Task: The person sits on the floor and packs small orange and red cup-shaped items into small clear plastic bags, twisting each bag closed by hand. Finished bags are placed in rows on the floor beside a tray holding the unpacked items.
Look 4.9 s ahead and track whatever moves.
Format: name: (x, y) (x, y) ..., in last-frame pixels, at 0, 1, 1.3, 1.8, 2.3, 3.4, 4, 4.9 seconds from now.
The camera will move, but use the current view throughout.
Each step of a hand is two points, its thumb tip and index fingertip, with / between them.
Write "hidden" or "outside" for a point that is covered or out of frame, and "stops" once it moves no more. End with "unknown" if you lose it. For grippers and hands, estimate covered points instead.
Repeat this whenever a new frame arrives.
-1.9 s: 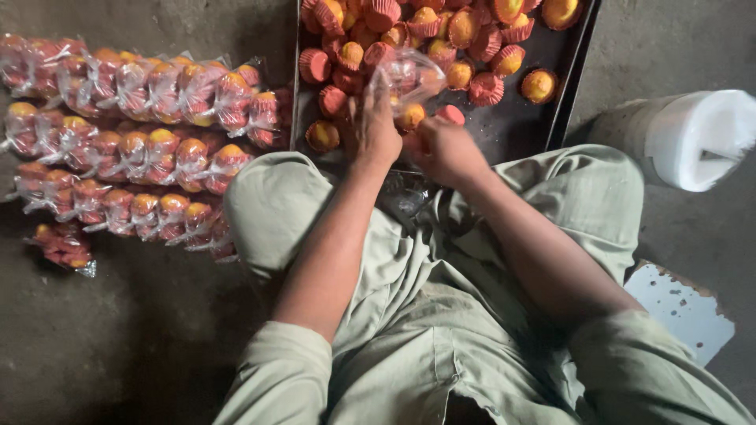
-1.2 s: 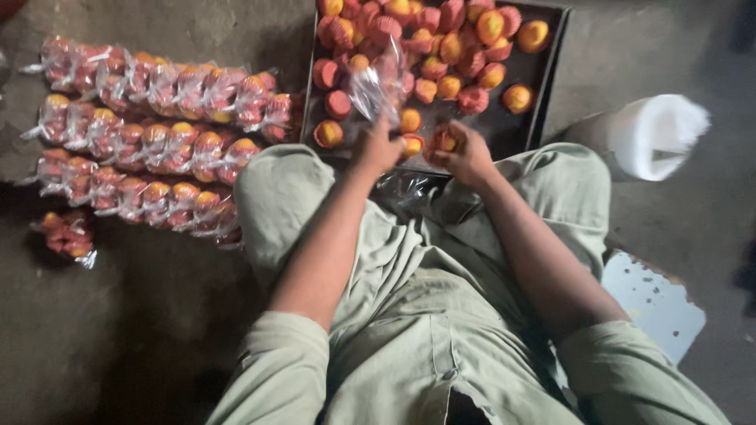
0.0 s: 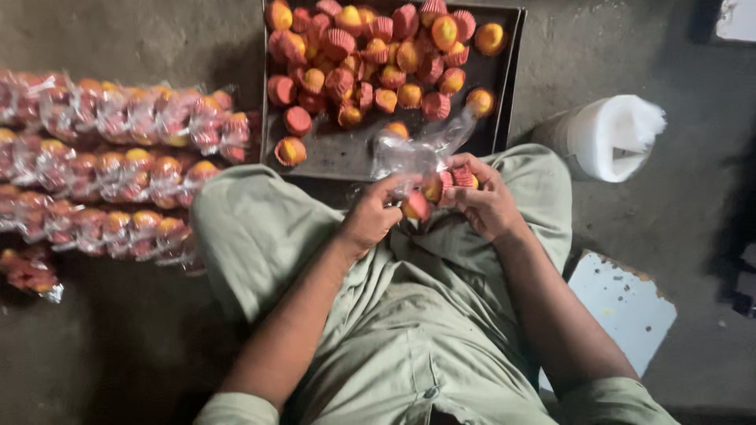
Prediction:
clear plastic bag: (419, 149) (439, 151) (438, 153) (420, 131) (397, 122) (397, 233) (363, 189) (301, 109)
handful of orange cupcakes in red liners: (449, 184) (444, 205) (430, 212) (418, 195) (412, 177) hidden hidden hidden
left hand: (405, 213)/(424, 178) (413, 203)/(415, 177) (408, 209)/(422, 193) (405, 183)/(408, 177) (391, 171)/(397, 171) (409, 206)/(423, 188) (401, 195)/(421, 188) (292, 118)/(295, 87)
right hand: (448, 193)/(445, 170) (442, 213)/(442, 197) (427, 221)/(428, 204) (424, 206)/(451, 174) (403, 190)/(432, 160) (418, 222)/(420, 206) (390, 205)/(381, 199) (423, 117)/(422, 99)

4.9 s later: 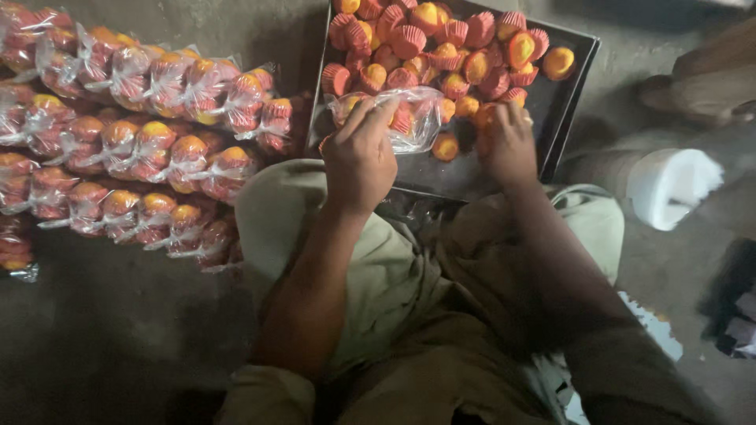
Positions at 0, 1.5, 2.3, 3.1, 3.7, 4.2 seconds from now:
clear plastic bag: (392, 120) (410, 149) (462, 222) (545, 246) (553, 264) (561, 286)
handful of orange cupcakes in red liners: (496, 116) (515, 146) (475, 226) hidden hidden hidden
left hand: (377, 128)/(393, 96) (382, 143)/(411, 116) (451, 202)/(475, 181) (643, 343)/(659, 330) (638, 349)/(649, 349) (565, 304)/(586, 285)
right hand: (482, 135)/(486, 118) (488, 163)/(540, 127) (466, 246)/(480, 215) (522, 267)/(523, 239) (574, 331)/(608, 288) (578, 311)/(601, 308)

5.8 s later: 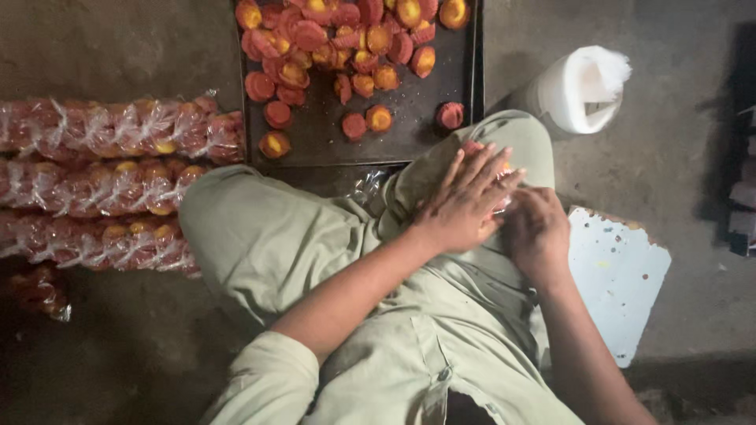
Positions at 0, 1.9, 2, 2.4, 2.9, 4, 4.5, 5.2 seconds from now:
clear plastic bag: (486, 179) hidden (48, 298) stops
clear plastic bag: hidden hidden hidden (362, 188) (360, 161) (373, 173) (415, 188) (395, 141)
left hand: (500, 225)/(522, 175) (5, 268)/outside (56, 245)/(8, 242) (304, 194)/(297, 184) (350, 150)/(350, 153) (342, 144)/(341, 145) (348, 150)/(346, 152) (354, 164)/(343, 167)

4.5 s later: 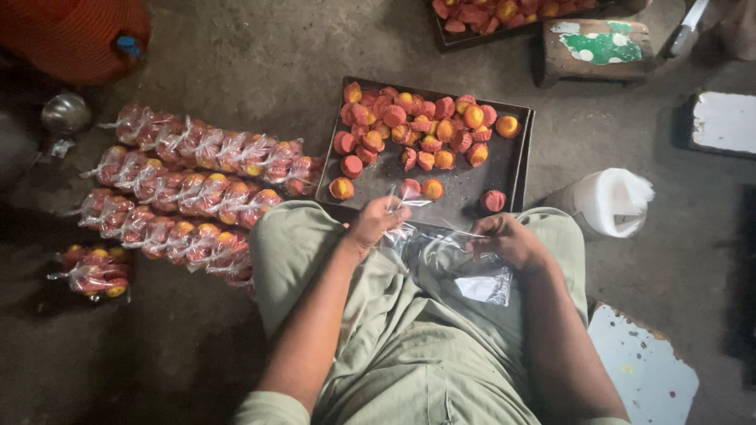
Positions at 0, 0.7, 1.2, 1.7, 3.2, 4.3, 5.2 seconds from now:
clear plastic bag: (455, 257) (448, 213) (446, 233) (367, 141) (407, 185) (445, 254) (446, 185)
left hand: (404, 212)/(402, 214) (408, 224)/(399, 224) (426, 245)/(429, 226) (360, 158)/(350, 137) (423, 240)/(434, 224) (451, 214)/(472, 198) (415, 179)/(426, 166)
right hand: (473, 248)/(472, 247) (448, 241)/(448, 239) (458, 225)/(455, 214) (420, 206)/(414, 178) (432, 235)/(447, 200) (442, 227)/(435, 209) (456, 222)/(456, 220)

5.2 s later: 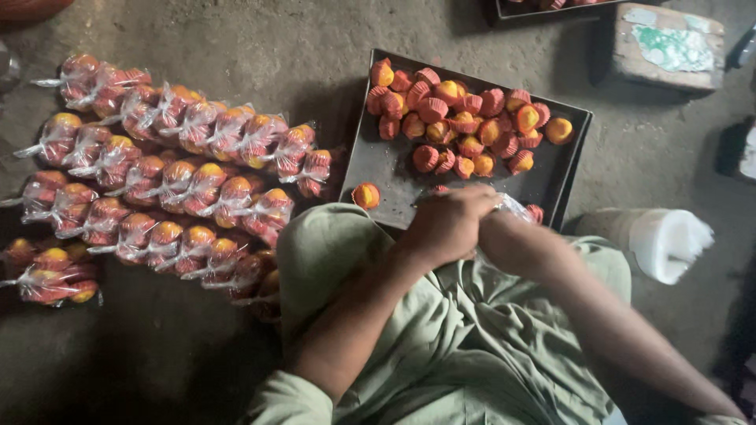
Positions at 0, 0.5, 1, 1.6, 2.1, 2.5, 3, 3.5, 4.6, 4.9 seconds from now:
clear plastic bag: (501, 210) (398, 138) (404, 143) (422, 149) (436, 157) (443, 168) (433, 178) (506, 236) (570, 311) (567, 310)
handful of orange cupcakes in red liners: hidden (456, 89) (443, 98) (591, 108) (558, 187) (542, 204) (535, 200) (515, 228) hidden hidden
left hand: (481, 214)/(496, 199) (378, 143)/(388, 106) (373, 147)/(382, 109) (394, 151)/(407, 115) (407, 155)/(423, 124) (418, 160)/(432, 131) (411, 173)/(425, 146) (489, 218)/(512, 202) (682, 396)/(683, 394) (666, 383)/(684, 396)
right hand: (496, 241)/(494, 238) (455, 99)/(457, 79) (428, 113)/(435, 94) (573, 120)/(609, 111) (547, 197)/(565, 179) (537, 203)/(555, 192) (523, 203)/(543, 183) (503, 257)/(509, 231) (587, 341)/(582, 310) (586, 343)/(583, 312)

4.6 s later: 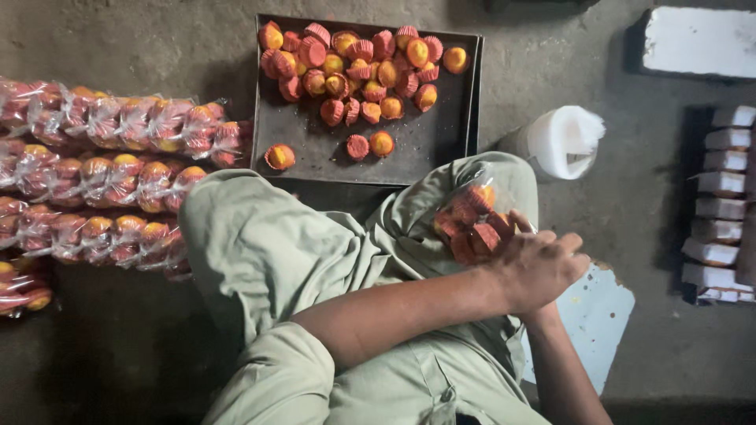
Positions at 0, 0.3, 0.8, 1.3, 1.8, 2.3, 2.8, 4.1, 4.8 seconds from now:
clear plastic bag: (475, 218) (470, 216) (468, 208) (478, 222) (382, 258) (460, 193) (481, 204) (7, 308) outside
left hand: (569, 267)/(573, 266) (552, 257)/(567, 265) (550, 249)/(557, 253) (474, 219)/(487, 208) (378, 276)/(377, 293) (458, 223)/(458, 189) (483, 252)/(508, 205) outside (207, 167)/(182, 141)
right hand: (499, 245)/(494, 218) (497, 246)/(494, 220) (516, 301)/(513, 272) (505, 252)/(511, 242) (419, 282)/(411, 271) (457, 234)/(463, 201) (501, 240)/(503, 230) (412, 216)/(407, 206) (392, 219)/(390, 213)

